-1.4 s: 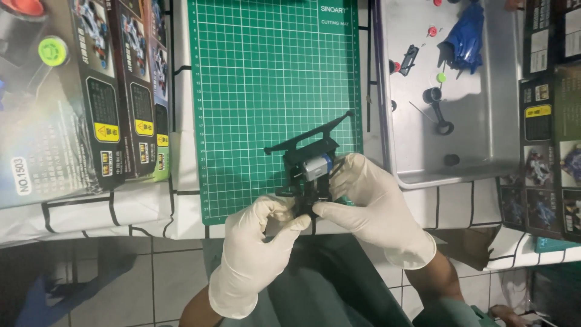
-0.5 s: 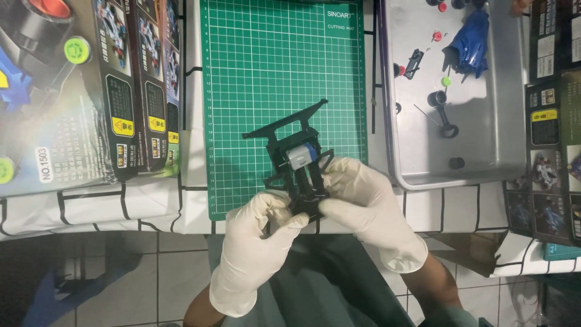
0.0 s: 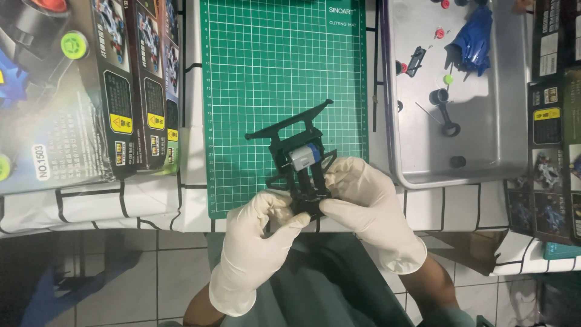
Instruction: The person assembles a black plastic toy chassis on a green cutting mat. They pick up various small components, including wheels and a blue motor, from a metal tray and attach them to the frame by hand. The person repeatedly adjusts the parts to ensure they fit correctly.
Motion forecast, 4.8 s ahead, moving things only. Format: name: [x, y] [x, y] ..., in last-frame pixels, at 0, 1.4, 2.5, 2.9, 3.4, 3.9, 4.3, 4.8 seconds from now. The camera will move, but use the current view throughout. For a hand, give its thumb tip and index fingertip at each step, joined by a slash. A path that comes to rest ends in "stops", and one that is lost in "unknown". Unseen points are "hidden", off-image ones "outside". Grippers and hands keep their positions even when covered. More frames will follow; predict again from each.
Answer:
black toy car chassis with motor: [301, 165] [300, 152] [311, 184] [313, 183] [309, 183] stops
flat black plastic cover plate: [416, 61] [417, 64] [349, 164] [340, 135] stops
left hand: [305, 218]/[290, 211] [335, 214]/[276, 159] [271, 162]/[263, 150] [316, 205]/[287, 180] [321, 202]/[287, 171] [314, 194]/[300, 190] [304, 192]/[306, 194] [300, 182]/[284, 161]
right hand: [319, 201]/[323, 179] [438, 71]/[417, 50] [362, 172]/[360, 163] [313, 178]/[309, 162] [321, 158]/[320, 175] [394, 245]/[306, 190] [325, 176]/[324, 178] [324, 174]/[322, 155]

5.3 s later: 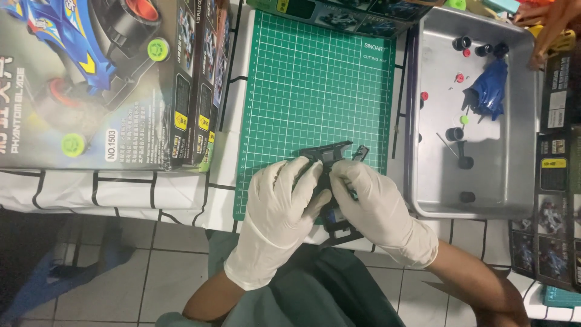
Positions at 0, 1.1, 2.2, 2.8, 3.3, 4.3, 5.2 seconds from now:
black toy car chassis with motor: [330, 193] [337, 196] [349, 198] [344, 195] [337, 194] [335, 189] [338, 207]
flat black plastic cover plate: [360, 154] [360, 154] [365, 181] [359, 185] [335, 162] [333, 159] [339, 176]
left hand: [326, 184]/[317, 164] [322, 186]/[321, 167] [348, 187]/[342, 168] [361, 199]/[346, 191] [324, 189]/[306, 166] [327, 162]/[310, 160] [328, 178]/[327, 180]
right hand: [339, 177]/[337, 174] [347, 174]/[346, 168] [384, 180]/[376, 178] [350, 200]/[351, 181] [350, 172]/[342, 159] [347, 170]/[344, 156] [357, 185]/[361, 176]

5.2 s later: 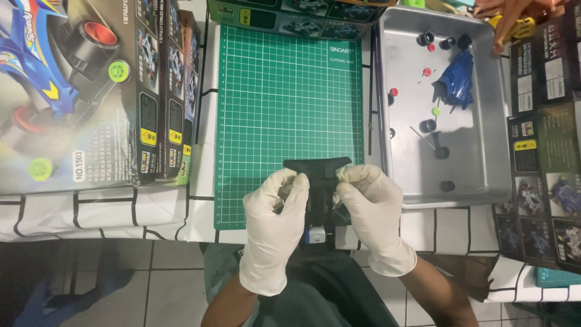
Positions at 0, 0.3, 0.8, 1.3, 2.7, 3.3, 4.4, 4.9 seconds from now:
black toy car chassis with motor: [318, 207] [316, 209] [313, 211] [319, 220] [292, 170] [295, 173] [297, 165] [299, 164]
flat black plastic cover plate: [319, 178] [317, 179] [316, 180] [322, 193] [290, 144] [292, 138] hidden hidden
small black plastic clip: [436, 140] [436, 140] [436, 140] [436, 140] [445, 138] [445, 142] [301, 133] [300, 134]
black wheel hub: [441, 153] [441, 153] [441, 153] [441, 153] [441, 153] [464, 148] [476, 148] [476, 148]
left hand: [305, 181]/[304, 182] [304, 182]/[302, 180] [298, 180]/[306, 191] [302, 197]/[300, 187] [288, 167]/[272, 141] [304, 224]/[275, 157] [303, 214]/[272, 154] [301, 212]/[286, 147]
right hand: [336, 184]/[339, 175] [328, 190]/[330, 176] [327, 194]/[330, 176] [336, 207]/[339, 204] [446, 153]/[447, 134] [452, 148]/[438, 155] [313, 161]/[301, 153] [352, 183]/[312, 156]

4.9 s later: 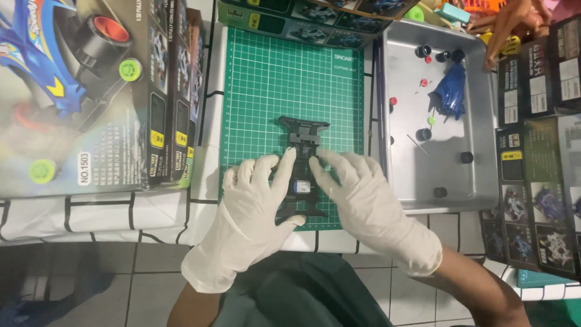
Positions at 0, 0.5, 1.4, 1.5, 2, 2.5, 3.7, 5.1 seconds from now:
black toy car chassis with motor: [302, 169] [300, 172] [303, 169] [302, 167] [288, 161] [300, 181] stops
black wheel hub: [423, 134] [423, 134] [423, 134] [423, 134] [423, 134] [435, 132] [353, 250] [337, 221]
black rubber tire: [391, 140] [391, 140] [391, 140] [391, 140] [391, 140] [391, 140] [314, 242] [330, 222]
left hand: [304, 217]/[290, 152] [305, 220]/[286, 144] [303, 223]/[285, 154] [303, 223]/[280, 155] [319, 211]/[266, 163] [305, 209]/[295, 211] [359, 279]/[362, 250] [349, 246]/[354, 226]
right hand: [355, 189]/[316, 162] [345, 179]/[319, 159] [347, 168]/[326, 152] [347, 170]/[328, 152] [443, 169]/[435, 152] [453, 136]/[439, 124] [357, 263]/[363, 261] [365, 242]/[364, 226]

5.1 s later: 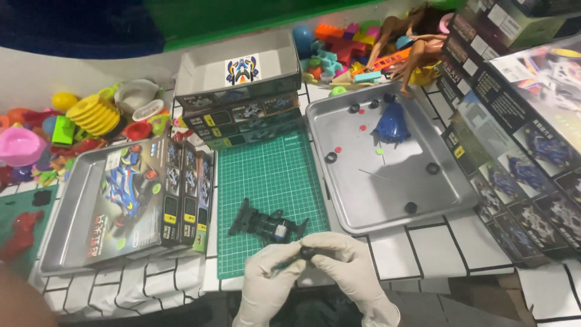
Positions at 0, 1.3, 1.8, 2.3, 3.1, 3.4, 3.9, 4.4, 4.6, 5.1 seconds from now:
black wheel hub: [307, 253] hidden hidden hidden [283, 269] [280, 274] [334, 232] [391, 188] [382, 173] [350, 187]
black rubber tire: [301, 254] hidden hidden hidden [279, 267] [277, 271] [334, 230] [392, 189] [383, 173] [350, 187]
left hand: [305, 266]/[302, 248] [247, 303]/[272, 287] unknown

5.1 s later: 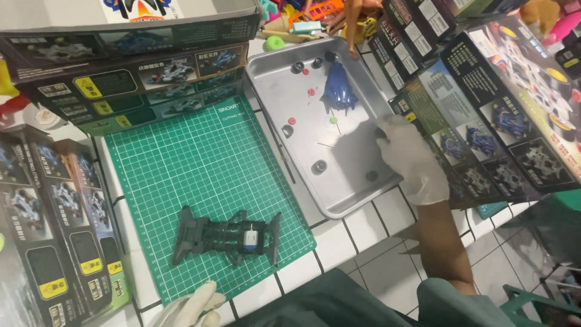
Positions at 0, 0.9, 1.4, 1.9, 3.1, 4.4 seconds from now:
black wheel hub: [380, 134] [357, 194] [286, 255] [286, 249] [293, 298] [224, 265]
black rubber tire: [371, 176] [368, 190] [276, 260] [285, 252] [292, 299] [224, 266]
left hand: [215, 312]/[213, 281] [319, 258]/[307, 242] [283, 262]/[264, 247] [289, 258]/[276, 247] [288, 317]/[282, 289] [217, 279]/[202, 254]
right hand: [384, 139]/[377, 125] [362, 200]/[363, 184] [294, 264]/[286, 243] [290, 257]/[291, 232] [299, 307]/[292, 280] [348, 150]/[344, 155]

